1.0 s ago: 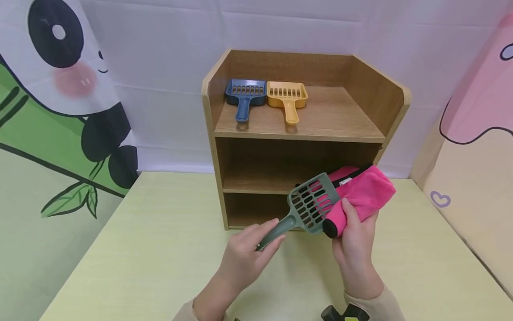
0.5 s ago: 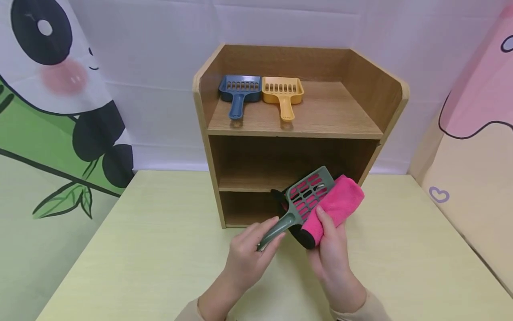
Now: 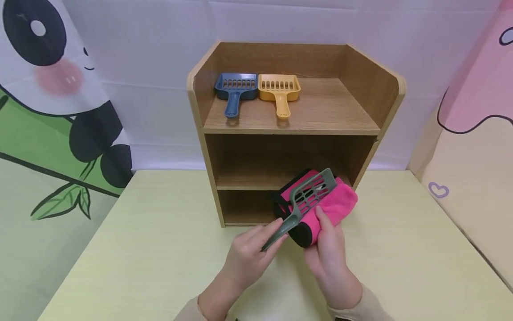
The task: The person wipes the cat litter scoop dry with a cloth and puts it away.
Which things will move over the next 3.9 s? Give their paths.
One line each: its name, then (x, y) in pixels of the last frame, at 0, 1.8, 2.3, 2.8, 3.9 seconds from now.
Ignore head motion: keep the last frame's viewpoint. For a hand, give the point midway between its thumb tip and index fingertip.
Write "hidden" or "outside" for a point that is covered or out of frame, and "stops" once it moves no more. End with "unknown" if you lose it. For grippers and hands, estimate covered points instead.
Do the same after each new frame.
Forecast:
green cat litter scoop: (307, 199) (304, 219) (308, 224) (301, 224) (296, 224)
pink cloth with black trim: (322, 206) hidden hidden hidden (323, 218)
left hand: (277, 228) (258, 228) stops

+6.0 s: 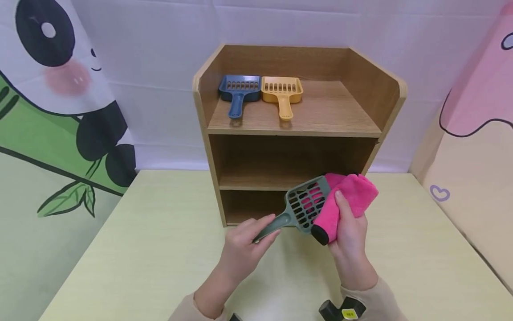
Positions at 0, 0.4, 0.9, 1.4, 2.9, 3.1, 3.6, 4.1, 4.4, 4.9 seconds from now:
green cat litter scoop: (303, 207) (304, 199) (306, 199) (305, 205) (295, 227) (295, 227) (296, 228) (294, 225) stops
pink cloth with black trim: (342, 202) (319, 215) (324, 213) (344, 203) (312, 219) (317, 220) (326, 230) (333, 231) (325, 234) (324, 232)
left hand: (270, 223) (277, 226) (279, 230) (271, 226) (264, 232) stops
right hand: (334, 189) (309, 200) (315, 198) (337, 190) (290, 223) (296, 222) (286, 223) (298, 217) (295, 217) (293, 215)

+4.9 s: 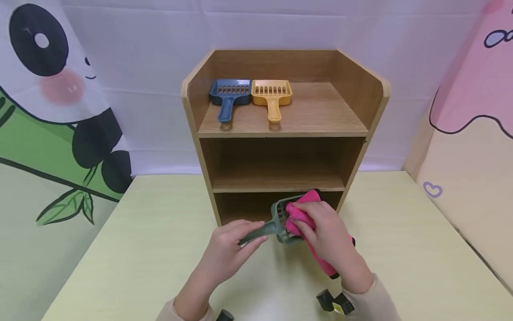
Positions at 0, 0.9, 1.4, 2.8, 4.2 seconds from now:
green cat litter scoop: (287, 222) (280, 192) (313, 150) (320, 116) (314, 98)
pink cloth with black trim: (316, 230) (331, 232) (327, 235) (322, 239) (322, 236)
left hand: (260, 232) (242, 206) (271, 168) (327, 155) (325, 125)
right hand: (286, 215) (309, 207) (306, 208) (300, 211) (300, 210)

